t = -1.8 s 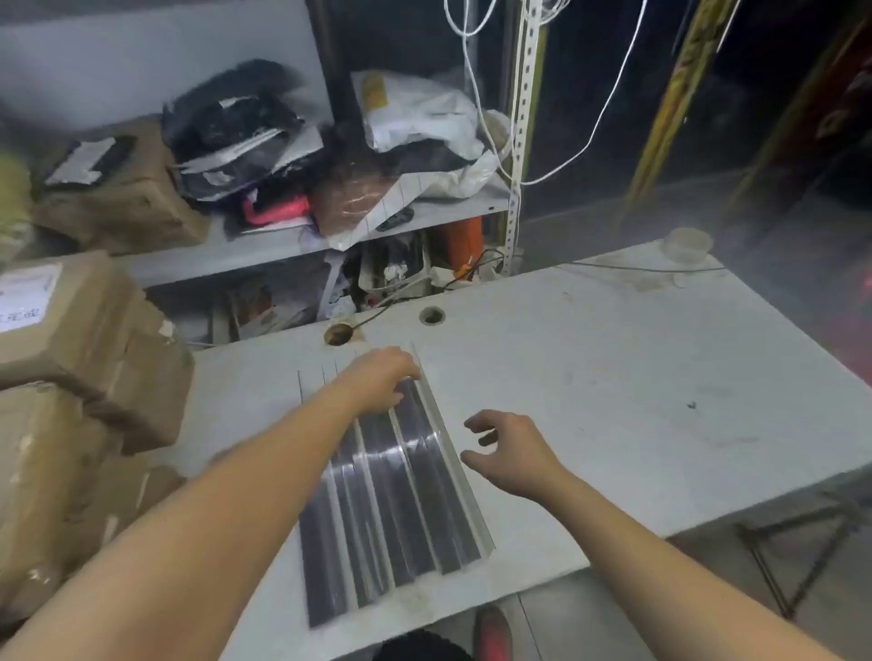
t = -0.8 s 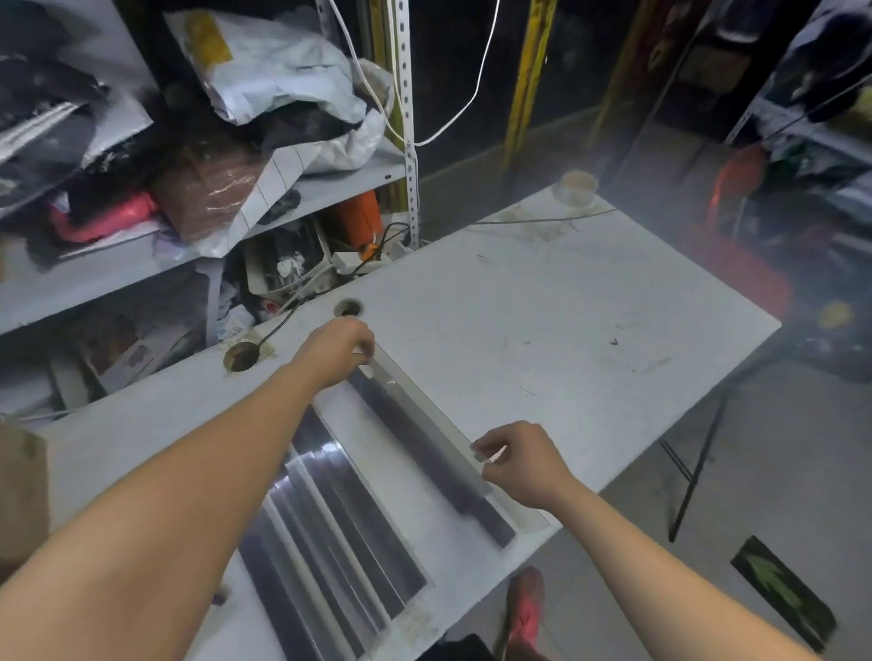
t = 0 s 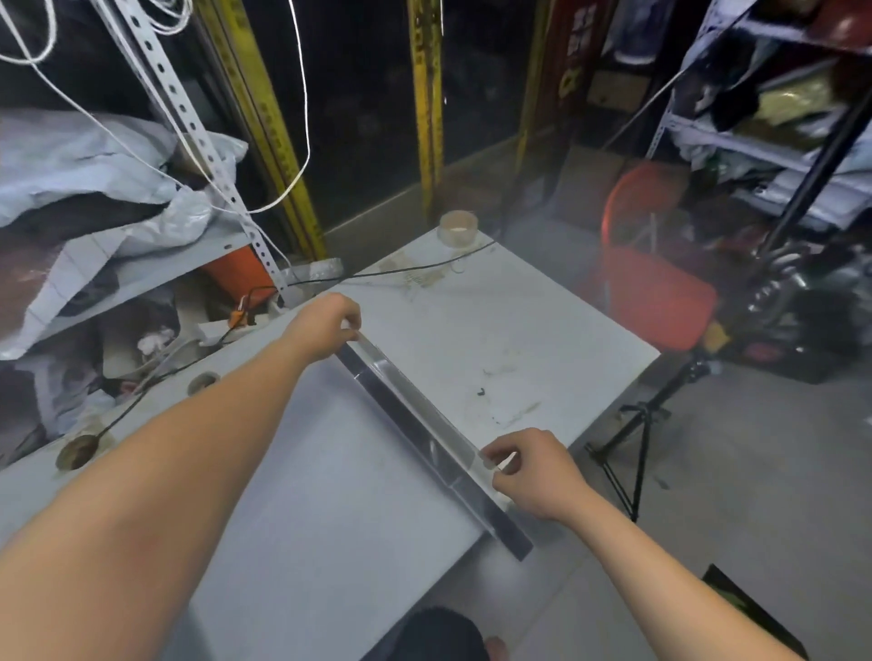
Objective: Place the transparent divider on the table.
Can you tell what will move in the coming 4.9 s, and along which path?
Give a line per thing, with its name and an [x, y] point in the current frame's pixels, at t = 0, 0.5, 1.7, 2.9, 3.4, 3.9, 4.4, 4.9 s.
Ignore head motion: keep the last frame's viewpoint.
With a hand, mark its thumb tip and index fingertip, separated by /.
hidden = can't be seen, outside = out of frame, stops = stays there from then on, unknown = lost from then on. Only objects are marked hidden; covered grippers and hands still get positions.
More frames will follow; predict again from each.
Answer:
transparent divider with dark strip: [429, 429] [456, 362] [480, 329] stops
left hand: [359, 334]/[357, 328] [402, 286]/[401, 282] [427, 253]/[429, 250] [336, 331]/[309, 313] [48, 645]/outside outside outside [28, 567]/[55, 531]
right hand: [502, 474]/[479, 457] [518, 391]/[497, 386] [528, 343]/[520, 336] [459, 352]/[448, 319] [252, 544]/[231, 486] outside/[61, 635] [98, 658]/[98, 598] [89, 658]/[118, 602]

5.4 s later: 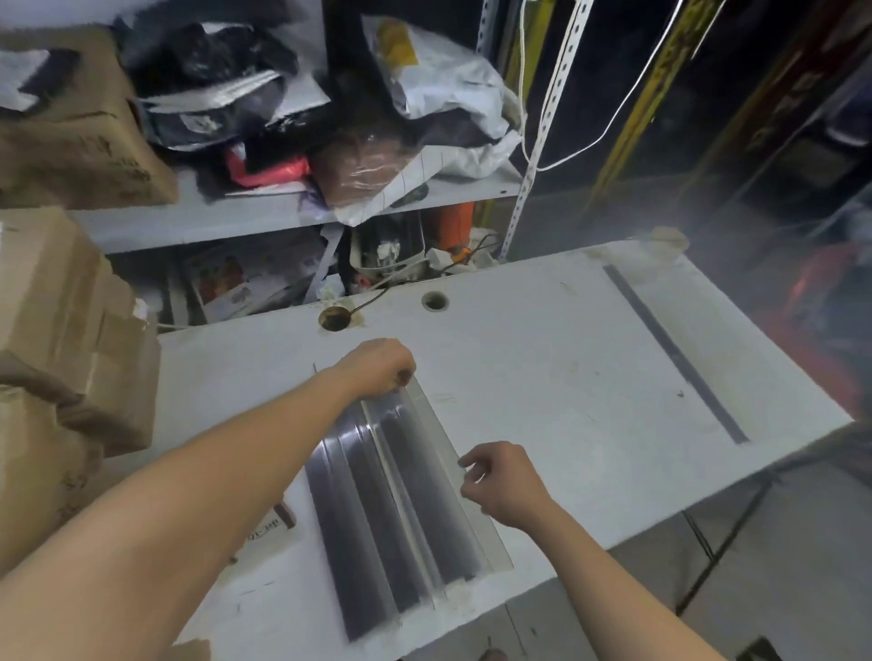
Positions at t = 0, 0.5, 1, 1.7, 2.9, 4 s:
transparent divider with dark strip: [439, 477] [533, 468] [599, 422] [604, 370] stops
left hand: [393, 382]/[399, 384] [483, 353]/[486, 349] [556, 307]/[564, 303] [569, 276]/[574, 276] [552, 287]/[542, 263] [311, 498]/[281, 458]
right hand: [475, 481]/[461, 469] [626, 516]/[604, 505] [700, 471]/[680, 459] [679, 404]/[661, 394] [665, 380]/[662, 347] [471, 497]/[453, 437]

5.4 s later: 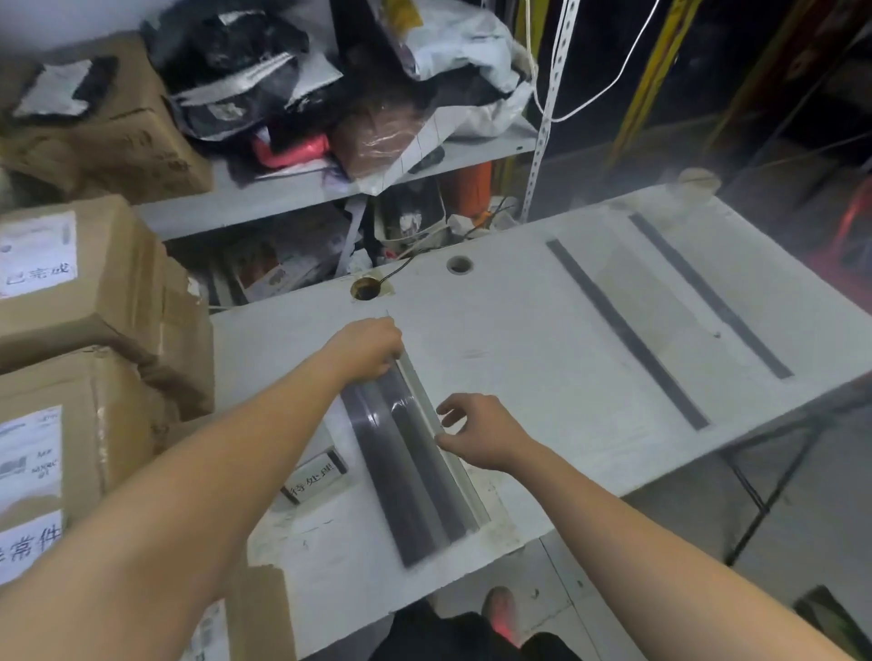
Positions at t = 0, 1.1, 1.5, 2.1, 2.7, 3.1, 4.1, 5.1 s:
transparent divider with dark strip: [436, 443] [538, 397] [552, 366] stops
left hand: [383, 358]/[386, 359] [470, 289]/[468, 281] [498, 262]/[500, 261] [510, 260]/[509, 253] [522, 263]/[529, 234] [509, 276]/[501, 254] [351, 469]/[322, 446] [358, 399]/[379, 386]
right hand: [438, 433]/[440, 411] [613, 447]/[585, 433] [617, 411]/[595, 395] [615, 391]/[593, 379] [604, 400]/[599, 376] [612, 388]/[609, 358] [490, 462]/[462, 414] [404, 455]/[407, 426]

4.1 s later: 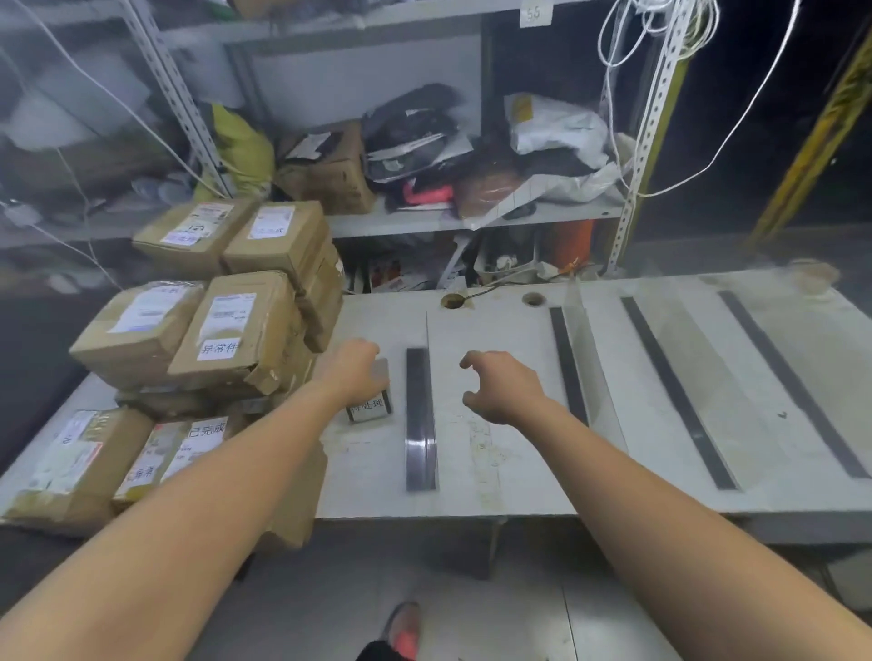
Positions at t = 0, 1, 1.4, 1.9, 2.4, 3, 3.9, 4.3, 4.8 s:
transparent divider with dark strip: [422, 413] [433, 424] [431, 421] [429, 413] [458, 405] [474, 395] stops
left hand: [382, 366]/[372, 352] [410, 352]/[428, 351] [397, 353]/[416, 352] [397, 331]/[409, 333] [436, 309]/[440, 307] [463, 299]/[465, 296] [469, 301]/[482, 290] [448, 298]/[463, 278] [377, 323]/[380, 305]
right hand: [469, 387]/[463, 355] [425, 390]/[435, 377] [429, 394]/[434, 385] [432, 415]/[432, 405] [461, 410]/[460, 404] [475, 404]/[475, 395] [479, 404]/[486, 391] [477, 381]/[493, 362] [441, 362]/[441, 337]

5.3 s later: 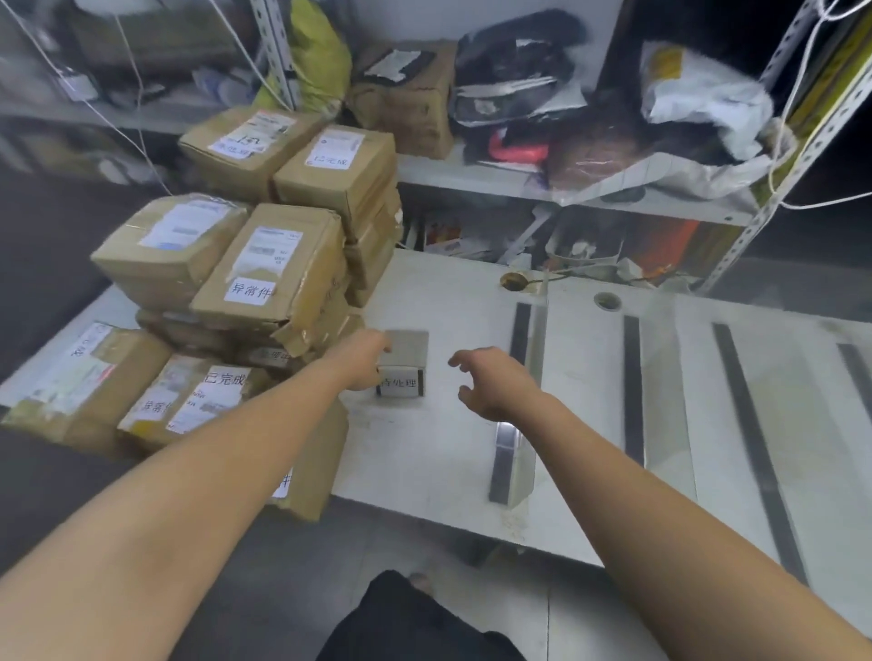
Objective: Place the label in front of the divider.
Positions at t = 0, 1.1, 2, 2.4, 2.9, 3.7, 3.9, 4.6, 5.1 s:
label holder reading 待处理: [399, 383] [382, 350] [455, 257] [490, 276] [491, 297] stops
label holder reading 异常件: hidden [401, 386] [513, 299] [575, 278] [591, 289] [695, 310] [779, 335] [863, 365] [796, 356]
left hand: [382, 374]/[391, 353] [371, 345]/[377, 336] [447, 249]/[449, 238] [481, 265]/[489, 263] [482, 288]/[488, 283] [564, 245]/[546, 243] [658, 278]/[636, 269] [791, 312]/[765, 287] [753, 293]/[732, 275]
right hand: [467, 382]/[451, 356] [417, 376]/[413, 363] [542, 280]/[537, 274] [600, 260]/[603, 250] [616, 271]/[619, 260] [749, 302]/[744, 291] [866, 334]/[856, 317] outside [847, 345]/[840, 339]

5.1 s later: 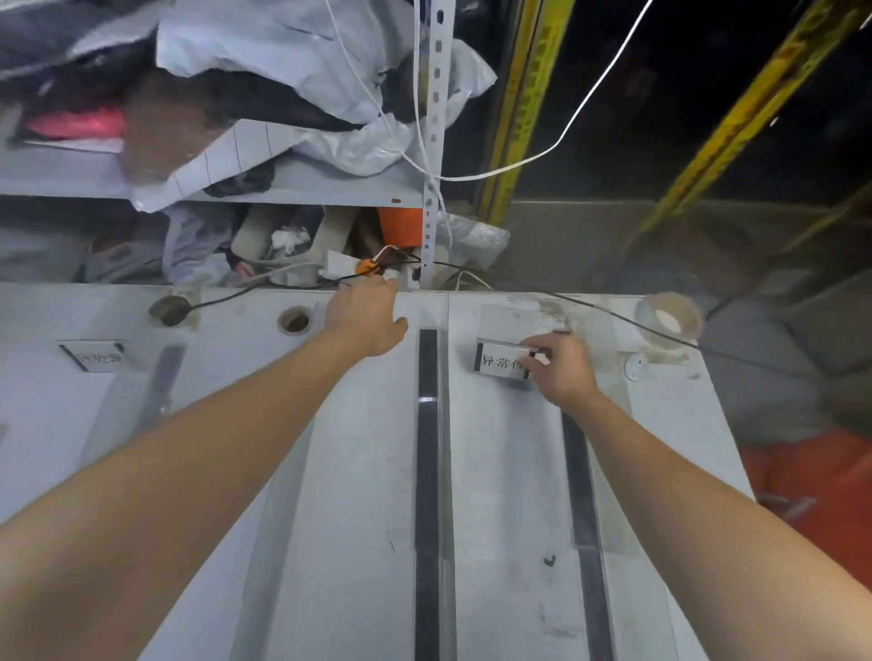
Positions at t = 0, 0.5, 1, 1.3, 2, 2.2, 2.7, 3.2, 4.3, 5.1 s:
label holder reading 异常件: [504, 360] [514, 366] stops
label holder reading 已完成: outside outside outside outside outside outside outside outside outside [333, 428]
label holder reading 处理中: hidden hidden hidden hidden hidden hidden outside outside outside [161, 417]
left hand: [405, 316]/[392, 289] [398, 330]/[387, 293] [228, 499]/[205, 421] outside outside outside outside outside outside [138, 418]/[106, 414]
right hand: [525, 360]/[524, 348] [531, 371]/[531, 337] [412, 500]/[414, 434] outside/[151, 596] outside outside outside outside outside [343, 428]/[344, 429]

